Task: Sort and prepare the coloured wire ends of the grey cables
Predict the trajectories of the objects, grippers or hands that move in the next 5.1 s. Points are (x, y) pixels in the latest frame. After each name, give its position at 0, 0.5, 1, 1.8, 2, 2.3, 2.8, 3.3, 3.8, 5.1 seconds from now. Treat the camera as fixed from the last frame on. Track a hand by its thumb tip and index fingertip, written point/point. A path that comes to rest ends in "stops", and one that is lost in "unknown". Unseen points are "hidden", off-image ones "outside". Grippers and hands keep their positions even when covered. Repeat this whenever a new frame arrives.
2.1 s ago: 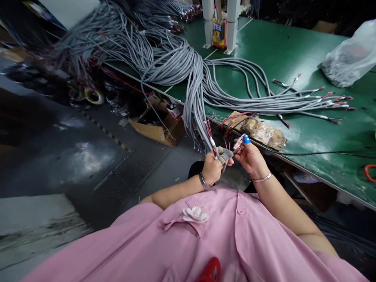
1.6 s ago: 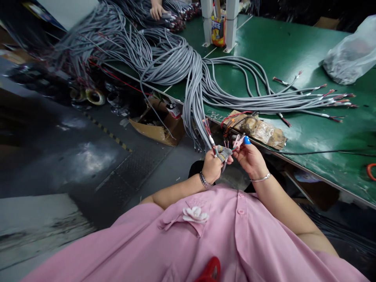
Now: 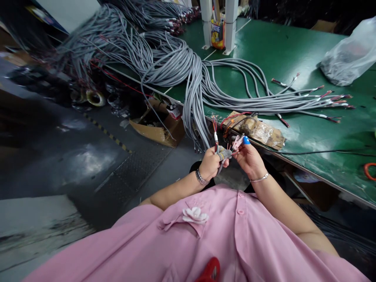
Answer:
grey cable with coloured wire ends: (216, 139) (209, 145) (218, 150) (211, 147) (210, 144) (214, 141) (217, 139) (216, 141) (215, 143) (212, 145)
grey cable with coloured wire ends: (226, 155) (223, 158) (226, 163) (223, 160) (224, 158) (227, 156) (229, 155) (229, 157) stops
left hand: (233, 151)/(226, 158) (226, 156)/(222, 164) (232, 164)/(228, 169) (228, 158)/(227, 165) (228, 156)/(227, 163) (233, 154)/(230, 162) (235, 153)/(231, 160) (234, 154)/(230, 163) stops
right hand: (245, 137)/(238, 141) (246, 141)/(236, 148) (230, 158)/(230, 160) (233, 157)/(232, 158) (246, 144)/(237, 149) (242, 139)/(237, 145) (247, 134)/(239, 142) (251, 134)/(238, 141) (245, 137)/(237, 142) (249, 135)/(238, 142)

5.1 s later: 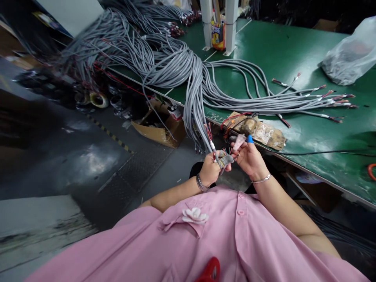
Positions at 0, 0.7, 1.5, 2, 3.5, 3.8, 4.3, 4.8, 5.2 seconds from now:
right hand: (249, 136)/(238, 142) (245, 137)/(237, 142) (247, 138)/(238, 143) (244, 135)/(238, 141) (232, 159)/(231, 157) (233, 156)/(234, 158) (247, 146)/(239, 152) (246, 136)/(238, 141) (248, 135)/(238, 141)

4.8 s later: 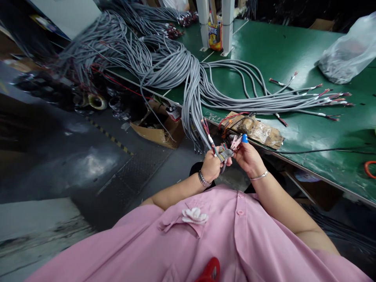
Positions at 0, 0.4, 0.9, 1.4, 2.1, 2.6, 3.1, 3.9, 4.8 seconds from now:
grey cable with coloured wire ends: (211, 140) (211, 141) (209, 145) (210, 141) (212, 145) (211, 141) (212, 143) (222, 156) (233, 163)
grey cable with coloured wire ends: (226, 154) (225, 154) (224, 156) (224, 153) (225, 158) (224, 153) (224, 156) (223, 165) (202, 161)
left hand: (231, 151)/(228, 157) (232, 152)/(228, 159) (229, 154)/(228, 160) (230, 151)/(227, 157) (231, 156)/(227, 161) (230, 149)/(225, 156) (231, 153)/(225, 157) (232, 166)/(232, 154) (219, 160)/(221, 149)
right hand: (244, 135)/(236, 141) (246, 135)/(236, 141) (242, 138)/(235, 142) (243, 136)/(234, 140) (248, 137)/(235, 144) (242, 137)/(235, 141) (247, 137)/(236, 143) (232, 163)/(230, 161) (242, 157)/(240, 159)

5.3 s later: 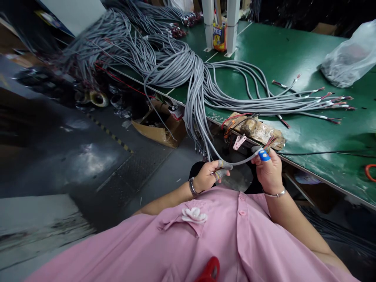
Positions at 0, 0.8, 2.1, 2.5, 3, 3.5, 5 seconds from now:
grey cable with coloured wire ends: (238, 163) (230, 160) (225, 159) (224, 160) (225, 161) (228, 157) (229, 158)
left hand: (227, 172)/(231, 168) (235, 162)/(239, 157) (226, 157)/(224, 160) (229, 163)/(225, 165) (229, 159)/(225, 164) (236, 157)/(231, 160) (237, 156)/(231, 163)
right hand: (261, 151)/(258, 157) (231, 164)/(230, 165) (232, 159)/(231, 160) (227, 157)/(228, 156) (248, 145)/(238, 150) (246, 135)/(238, 142) (247, 133)/(235, 142)

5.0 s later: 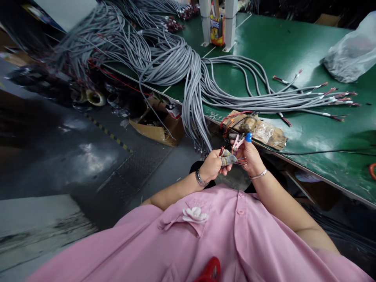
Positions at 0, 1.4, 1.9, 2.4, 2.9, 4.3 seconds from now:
left hand: (236, 157)/(230, 164) (235, 157)/(229, 164) (233, 159)/(227, 165) (233, 156)/(229, 160) (234, 155)/(229, 161) (233, 166)/(229, 169)
right hand: (247, 133)/(235, 142) (246, 133)/(236, 139) (253, 135)/(236, 142) (244, 136)/(239, 142) (244, 137)/(237, 140) (232, 161)/(232, 160)

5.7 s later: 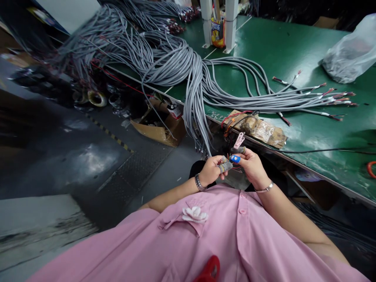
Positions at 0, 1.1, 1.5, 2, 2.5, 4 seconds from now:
grey cable with coloured wire ends: (227, 163) (226, 156) (226, 157) (226, 158) (224, 155) (226, 164)
left hand: (233, 165)/(227, 169) (231, 153)/(228, 158) (233, 155)/(229, 159) (231, 157)/(228, 160) (229, 154)/(226, 158) (233, 169)/(231, 169)
right hand: (232, 159)/(234, 151) (243, 138)/(239, 143) (247, 132)/(238, 139) (253, 133)/(238, 140) (246, 134)/(239, 139) (228, 160)/(228, 161)

